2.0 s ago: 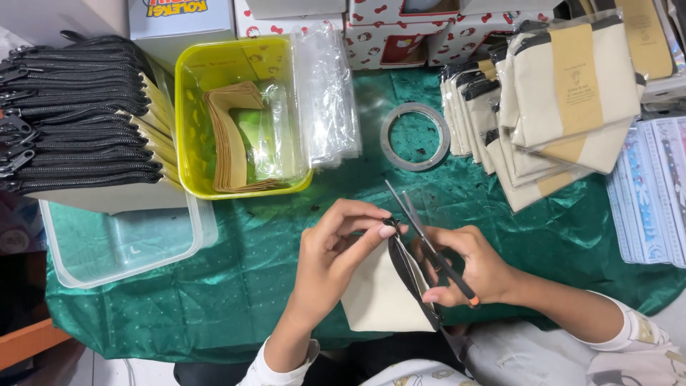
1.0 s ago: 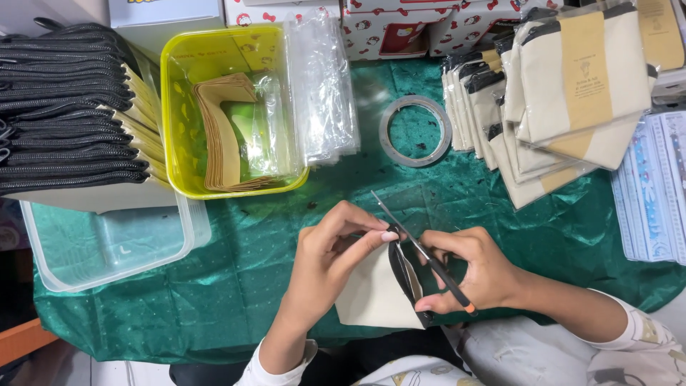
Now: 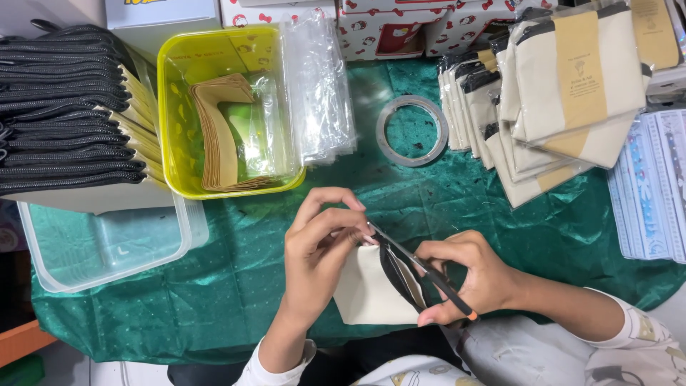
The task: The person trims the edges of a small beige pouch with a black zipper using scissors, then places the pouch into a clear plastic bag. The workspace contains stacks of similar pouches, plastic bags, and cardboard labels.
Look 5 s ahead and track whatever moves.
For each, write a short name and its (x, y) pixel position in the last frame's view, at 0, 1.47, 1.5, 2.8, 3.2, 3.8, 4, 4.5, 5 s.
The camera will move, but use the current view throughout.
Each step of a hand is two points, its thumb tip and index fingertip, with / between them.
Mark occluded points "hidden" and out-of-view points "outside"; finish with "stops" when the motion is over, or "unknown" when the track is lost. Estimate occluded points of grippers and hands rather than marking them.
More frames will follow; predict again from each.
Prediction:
beige pouch with black zipper: (373, 282) (382, 271) (381, 271) (361, 286) stops
black and orange scissors: (422, 268) (439, 247) (438, 245) (428, 254) stops
left hand: (362, 223)/(369, 230) (380, 232)/(366, 222) (375, 229)/(364, 223) (378, 238)/(381, 231) stops
right hand: (419, 325)/(428, 277) (427, 294)/(440, 272) (427, 295)/(439, 272) (424, 314)/(434, 275) (425, 318)/(435, 275) (437, 315)/(430, 272) (433, 319)/(431, 276) stops

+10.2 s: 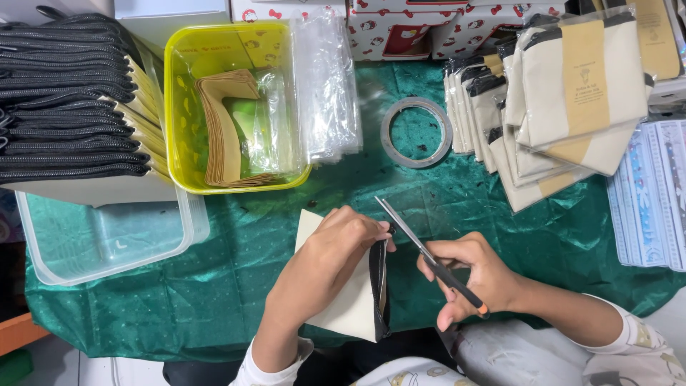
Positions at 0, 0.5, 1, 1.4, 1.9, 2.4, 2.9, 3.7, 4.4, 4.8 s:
black and orange scissors: (430, 258) (424, 268) (424, 261) (418, 267) (420, 266) (430, 275) (434, 284) (434, 282) (434, 282) (446, 243)
left hand: (373, 241)/(379, 239) (359, 243)/(368, 240) (362, 242)/(367, 238) (363, 242)/(364, 240) (361, 241)/(361, 241) (364, 245)/(377, 233) (368, 249)/(379, 238) (370, 248)/(380, 239) (365, 247)/(378, 240) (366, 246)/(373, 234)
right hand: (444, 326)/(440, 283) (439, 335)/(440, 289) (439, 329)/(437, 286) (434, 335)/(439, 289) (430, 329)/(442, 290) (460, 331)/(445, 300) (472, 346)/(436, 303) (448, 345)/(447, 297) (451, 347)/(444, 298) (423, 282)/(435, 257)

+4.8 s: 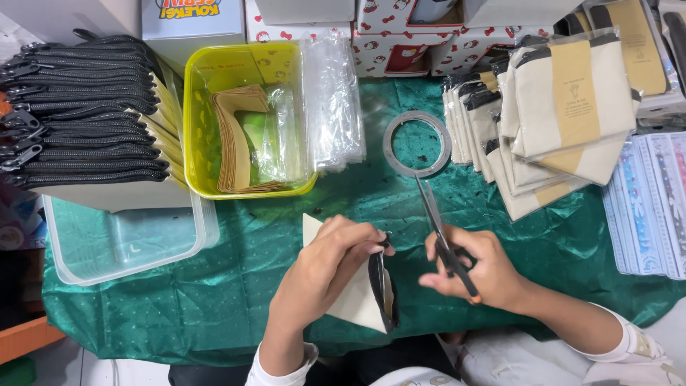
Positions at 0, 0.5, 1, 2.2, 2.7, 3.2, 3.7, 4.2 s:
beige pouch with black zipper: (355, 284) (359, 277) (396, 240) (411, 252) (418, 259) (426, 231) (413, 237) (418, 234)
black and orange scissors: (443, 242) (417, 210) (426, 220) stops
left hand: (368, 248)/(375, 236) (368, 243)/(369, 227) (360, 243)/(347, 243) (343, 299)/(341, 303) (362, 304)/(364, 302) (380, 227)/(367, 223) (361, 226)/(351, 218) (371, 219)/(354, 201)
right hand: (423, 285)/(434, 261) (440, 238)/(433, 187) (436, 238)/(424, 214) (477, 247)/(469, 231) (481, 232)/(473, 215) (480, 226)/(486, 210) (470, 232)/(473, 216) (480, 229)/(479, 216)

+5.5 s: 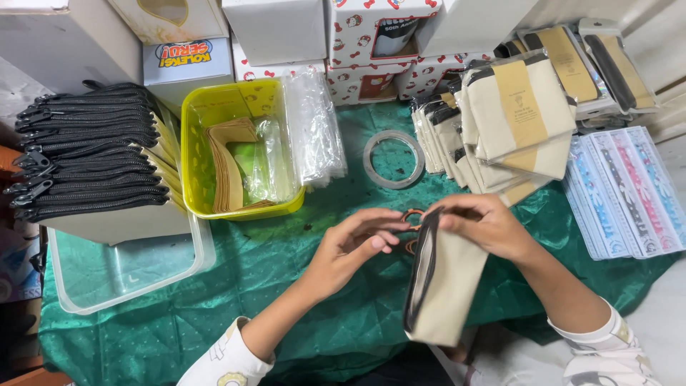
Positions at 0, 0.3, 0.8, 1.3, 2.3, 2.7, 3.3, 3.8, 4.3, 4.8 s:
beige pouch with black zipper: (443, 277) (430, 290) (421, 288) (417, 250) (401, 231) (398, 208) (393, 220) (391, 247) (387, 240) (379, 239)
brown cardboard label sleeve: hidden hidden hidden hidden hidden hidden (225, 141) (263, 200) (413, 253) (384, 250)
left hand: (386, 239)/(400, 213) (404, 246)/(411, 228) (401, 250)/(404, 235) (382, 231)/(386, 232) (376, 224)/(370, 191) (369, 214)/(368, 195) (374, 216)/(367, 185) (374, 224)/(365, 206) (369, 220)/(377, 220) (335, 220)/(332, 223)
right hand: (436, 216)/(427, 213) (416, 247)/(409, 244) (413, 246)/(407, 240) (440, 199)/(432, 198) (431, 195)/(439, 181) (343, 235)/(339, 225) (226, 175)/(229, 136) (316, 188)/(311, 181) (407, 259)/(401, 240) (408, 259)/(426, 221)

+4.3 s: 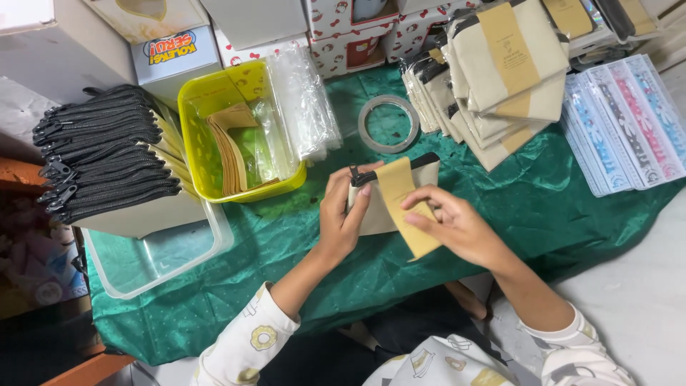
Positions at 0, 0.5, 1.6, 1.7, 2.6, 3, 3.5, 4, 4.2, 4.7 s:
beige pouch with black zipper: (384, 199) (379, 201) (404, 156) (403, 158) (401, 204) (404, 207) stops
brown cardboard label sleeve: (407, 207) (380, 209) (404, 152) (403, 154) (397, 200) (401, 203) (392, 215) stops
clear plastic bag: hidden hidden hidden hidden hidden hidden (296, 123) (297, 191) (372, 213) (396, 221)
left hand: (368, 184)/(377, 184) (337, 189)/(335, 192) (387, 187)/(373, 165) (389, 189)/(374, 164) (394, 204)/(373, 152) (398, 208)/(381, 154) (385, 204)/(375, 162) (356, 177)/(368, 154) (334, 171)/(371, 157) (378, 195)/(364, 163)
right hand: (409, 217)/(402, 200) (411, 217)/(426, 179) (413, 132)/(416, 131) (409, 136)/(414, 125) (398, 152)/(397, 154) (409, 140)/(400, 141) (297, 138)/(291, 138) (351, 173)/(332, 178) (424, 151)/(398, 137) (401, 208)/(377, 173)

